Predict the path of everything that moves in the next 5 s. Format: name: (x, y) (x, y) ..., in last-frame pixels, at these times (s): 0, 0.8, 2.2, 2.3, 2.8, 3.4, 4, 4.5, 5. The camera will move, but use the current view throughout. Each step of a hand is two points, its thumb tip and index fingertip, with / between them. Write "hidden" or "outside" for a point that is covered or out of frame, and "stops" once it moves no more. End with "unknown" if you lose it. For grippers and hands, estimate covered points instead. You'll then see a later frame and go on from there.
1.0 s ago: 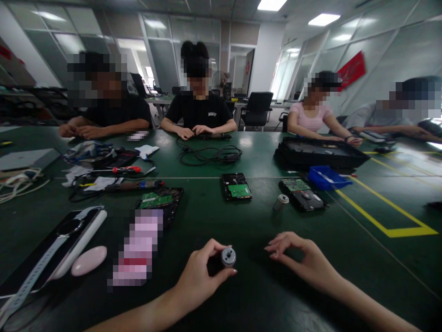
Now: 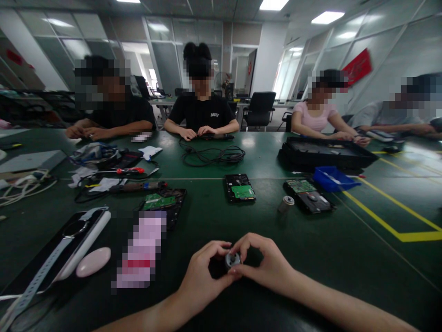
left hand: (237, 273)/(234, 260) (236, 275)/(237, 249) (238, 276)/(238, 247) (238, 275)/(237, 246) (237, 274)/(237, 246) (237, 275)/(238, 250) (237, 274)/(238, 249) (230, 265)/(231, 250) (226, 248)/(229, 247)
right hand: (232, 269)/(244, 263) (231, 261)/(247, 267) (275, 248)/(293, 256) (289, 252)/(307, 259) (286, 260)/(299, 270) (239, 255)/(252, 267) (232, 267)/(246, 257) (232, 278)/(231, 255) (229, 280)/(230, 255)

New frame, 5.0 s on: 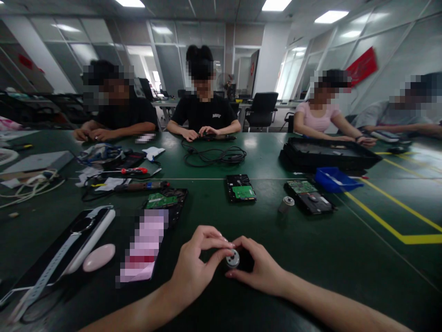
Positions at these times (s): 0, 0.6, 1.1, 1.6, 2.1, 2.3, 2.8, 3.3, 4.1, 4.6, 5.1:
left hand: (226, 246)/(229, 245) (179, 264)/(184, 258) (224, 263)/(230, 258) (229, 257)/(236, 252) (235, 272)/(230, 239) (237, 273)/(231, 241) (237, 273)/(231, 245) stops
right hand: (229, 278)/(230, 253) (230, 276)/(230, 254) (230, 277)/(230, 255) (229, 277)/(229, 254) (241, 263)/(230, 248) (235, 259)/(227, 253) (231, 257)/(230, 257) (227, 262)/(230, 257) (236, 264)/(231, 258) (233, 260)/(226, 258) (231, 258)/(228, 259)

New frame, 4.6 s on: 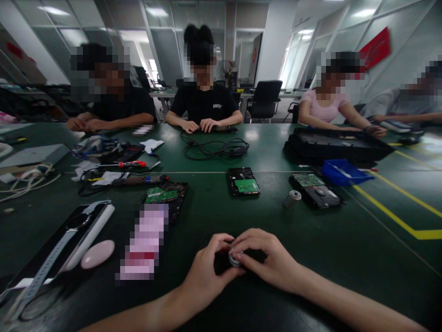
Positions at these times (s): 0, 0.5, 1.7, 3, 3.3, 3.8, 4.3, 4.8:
right hand: (237, 258)/(230, 256) (235, 255)/(232, 256) (293, 267)/(284, 266) (236, 256)/(234, 263) (237, 259)/(237, 253) (234, 258)/(239, 254) (240, 258)/(237, 253) (258, 247)/(263, 244)

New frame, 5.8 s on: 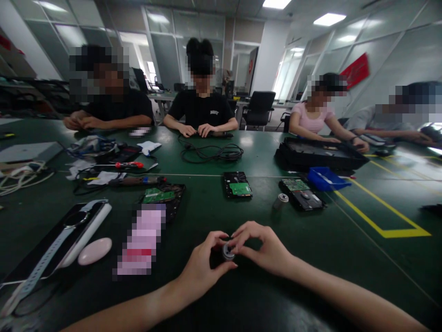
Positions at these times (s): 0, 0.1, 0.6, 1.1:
left hand: (234, 265)/(228, 238) (234, 264)/(228, 238) (233, 265)/(229, 238) (222, 257)/(227, 241)
right hand: (235, 250)/(236, 251) (229, 251)/(231, 252) (231, 256)/(236, 245) (232, 261)/(235, 240)

